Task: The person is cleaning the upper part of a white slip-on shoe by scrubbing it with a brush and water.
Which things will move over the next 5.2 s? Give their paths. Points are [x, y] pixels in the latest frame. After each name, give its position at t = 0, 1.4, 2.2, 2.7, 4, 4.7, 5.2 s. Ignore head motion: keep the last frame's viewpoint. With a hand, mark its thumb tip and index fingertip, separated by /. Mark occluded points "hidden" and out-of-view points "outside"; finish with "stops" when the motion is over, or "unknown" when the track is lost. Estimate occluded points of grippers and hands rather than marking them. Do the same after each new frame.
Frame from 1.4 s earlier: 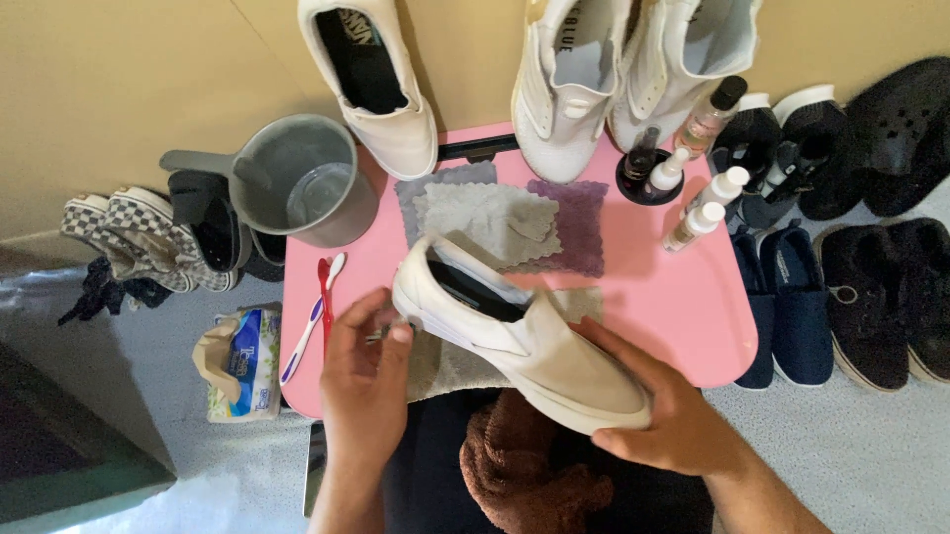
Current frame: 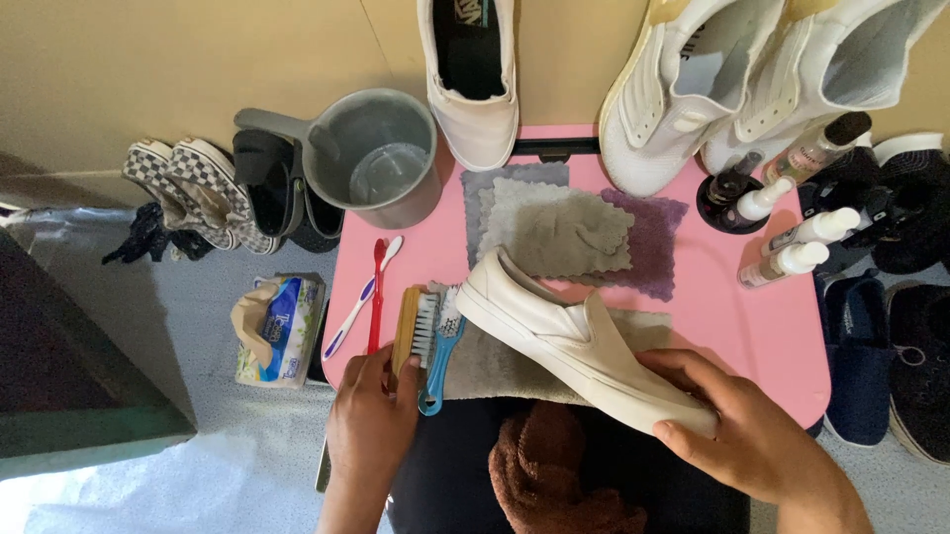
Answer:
wooden scrub brush: [413, 335] [380, 145] [387, 153] [333, 145] [322, 204] [409, 325] [466, 347]
left hand: [413, 364]/[396, 349] [360, 173]/[353, 158] [361, 174]/[354, 166] [328, 165]/[311, 146] [314, 217]/[296, 196] [384, 332]/[410, 322] [444, 357]/[453, 332]
right hand: [656, 427]/[641, 363] [629, 432]/[631, 373] [629, 432]/[631, 376] [627, 433]/[629, 375] [657, 442]/[650, 386] [648, 432]/[629, 364] [646, 439]/[625, 371]

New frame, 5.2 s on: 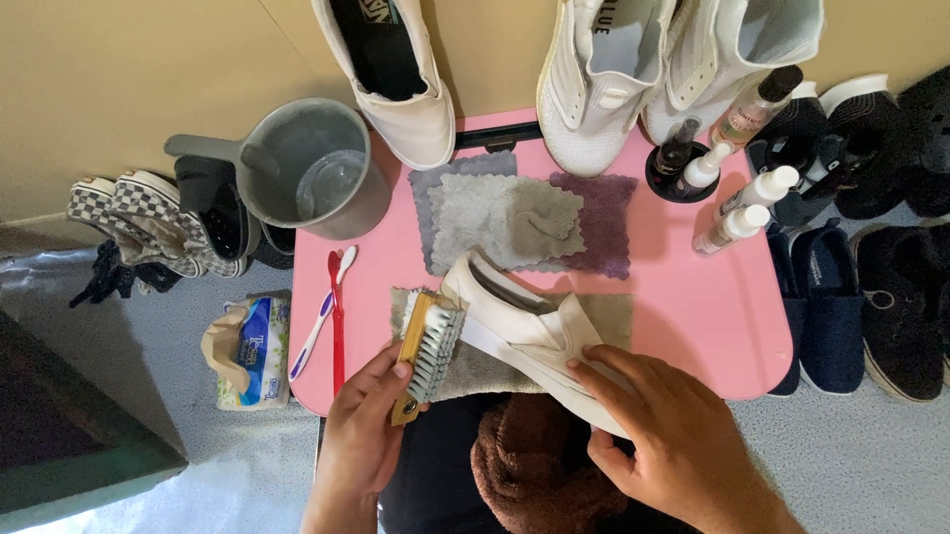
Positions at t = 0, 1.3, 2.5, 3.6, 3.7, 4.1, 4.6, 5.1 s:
wooden scrub brush: [426, 353] [491, 359] [463, 336] [523, 379] [440, 326] [282, 162] [311, 158] [320, 168]
left hand: [403, 367]/[413, 338] [486, 395]/[470, 351] [458, 373]/[442, 331] [503, 419]/[501, 388] [435, 364]/[420, 320] [270, 189]/[265, 179] [294, 177]/[285, 178] [294, 185]/[293, 187]

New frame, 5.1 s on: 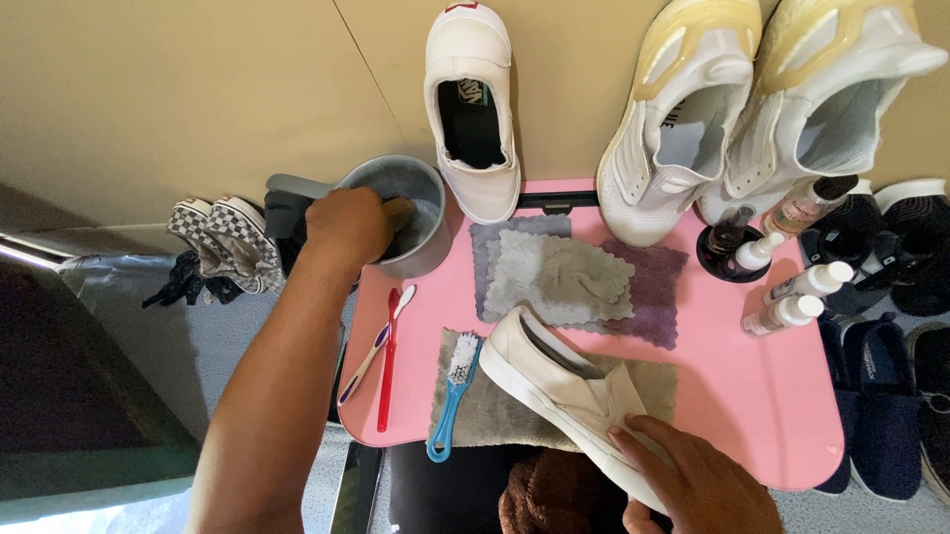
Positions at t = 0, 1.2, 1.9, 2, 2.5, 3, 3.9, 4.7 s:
white slip-on shoe: [573, 398] [593, 384] [586, 411] stops
wooden scrub brush: [395, 214] [341, 265] [367, 339] [391, 372] [487, 416] [499, 405] [486, 390] [519, 421]
left hand: [371, 227]/[369, 228] [331, 276]/[324, 254] [348, 350]/[364, 340] [374, 381]/[391, 366] [489, 446]/[463, 406] [502, 428]/[481, 399] [491, 416]/[467, 389] [518, 445]/[503, 412]
right hand: [651, 501]/[621, 429] [636, 475]/[619, 434] [565, 442]/[570, 403] [564, 434]/[563, 398] [572, 410]/[575, 402] [577, 407]/[583, 409] stops

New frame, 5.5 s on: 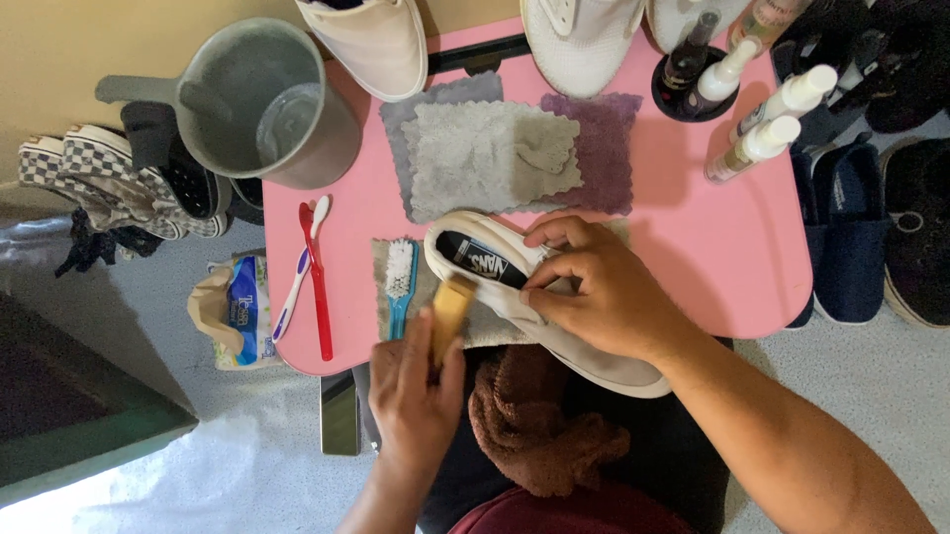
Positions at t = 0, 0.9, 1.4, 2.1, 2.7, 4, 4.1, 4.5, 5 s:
white slip-on shoe: [537, 301] [550, 299] [550, 298] [548, 295] [550, 294] [547, 292] [549, 290] [553, 285] [557, 290]
wooden scrub brush: [448, 316] [409, 274] [425, 270] [452, 307] [478, 312] [439, 280] [466, 294] [372, 277] [464, 296]
left hand: [459, 345]/[423, 315] [414, 301]/[385, 267] [424, 301]/[401, 260] [452, 337]/[434, 301] [476, 341]/[453, 302] [444, 314]/[411, 278] [466, 326]/[437, 288] [387, 302]/[339, 269] [474, 325]/[444, 286]
right hand: [524, 296]/[532, 297] [538, 281]/[532, 278] [541, 282]/[535, 285] [538, 280]/[536, 281] [539, 277]/[539, 279] [535, 274]/[535, 275] [537, 272]/[535, 273] [543, 264]/[538, 261] [549, 267]/[544, 267]

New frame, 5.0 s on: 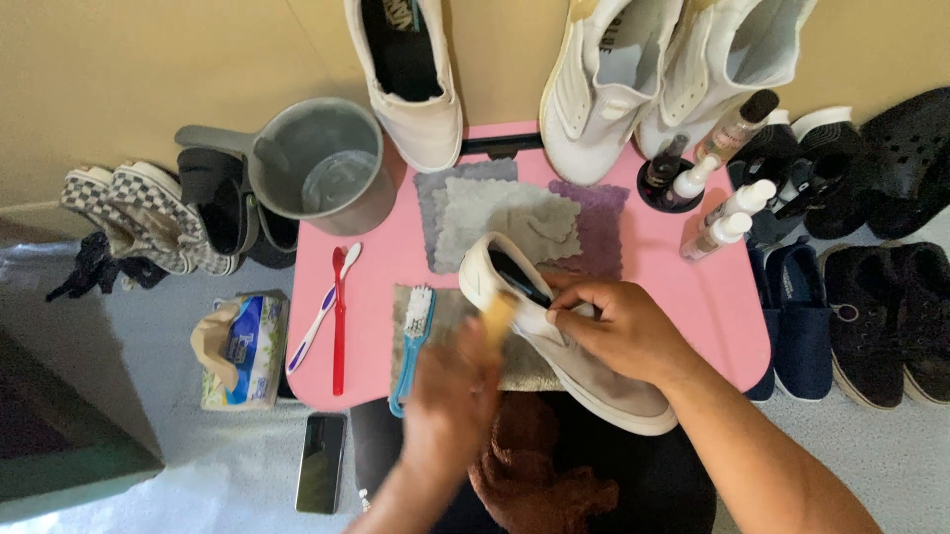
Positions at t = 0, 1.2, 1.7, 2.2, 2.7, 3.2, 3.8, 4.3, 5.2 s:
white slip-on shoe: [561, 338] [567, 332] [567, 332] [563, 319] stops
wooden scrub brush: [494, 326] [462, 292] [530, 361] [338, 365] [369, 349] [370, 349] [363, 362] stops
brown towel: [534, 472] [534, 472] [534, 472] [534, 472] [501, 449] [503, 454] [514, 465] [480, 407] [544, 353]
left hand: [492, 360]/[472, 321] [472, 324]/[441, 285] [525, 398]/[512, 354] [328, 379]/[328, 355] [366, 367]/[341, 345] [364, 369]/[348, 349] [508, 496]/[507, 473] [435, 400]/[438, 366] [586, 361]/[553, 315]
right hand: [555, 317]/[550, 318] [557, 312]/[557, 319] [557, 312]/[556, 316] [553, 312]/[555, 307] [501, 474]/[491, 454] [510, 479]/[513, 477] [523, 505]/[530, 502] [555, 327]/[550, 287] [570, 316]/[554, 299]

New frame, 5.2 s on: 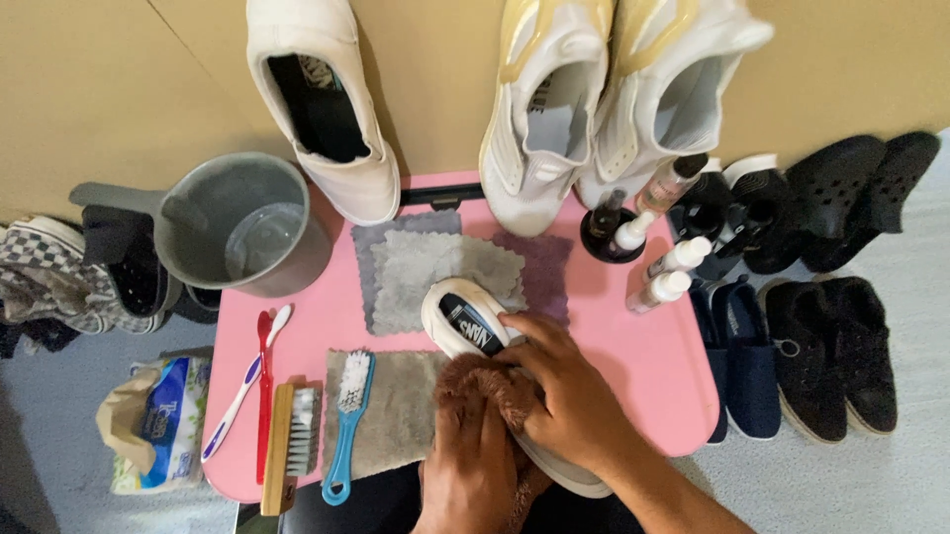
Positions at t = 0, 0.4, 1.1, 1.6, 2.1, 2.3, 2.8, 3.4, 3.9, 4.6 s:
brown towel: [490, 423] [468, 420] [452, 436] [490, 436] [495, 426] [494, 471] [486, 465] [490, 469] [474, 441] [481, 444]
left hand: [532, 434]/[496, 384] [453, 389]/[460, 384] [418, 401]/[437, 386] [492, 424]/[505, 391] [489, 404]/[494, 352] [477, 431]/[502, 414] [477, 398]/[460, 332] [473, 401]/[479, 337] [450, 391]/[450, 349] [475, 456]/[467, 385]
right hand: [514, 383]/[497, 365] [521, 377]/[504, 361] [517, 374]/[499, 357] [522, 372]/[497, 350] [521, 374]/[499, 346] [524, 371]/[500, 351] [518, 371]/[494, 350] [520, 372]/[498, 356] [518, 372]/[498, 354] [514, 380]/[510, 307]

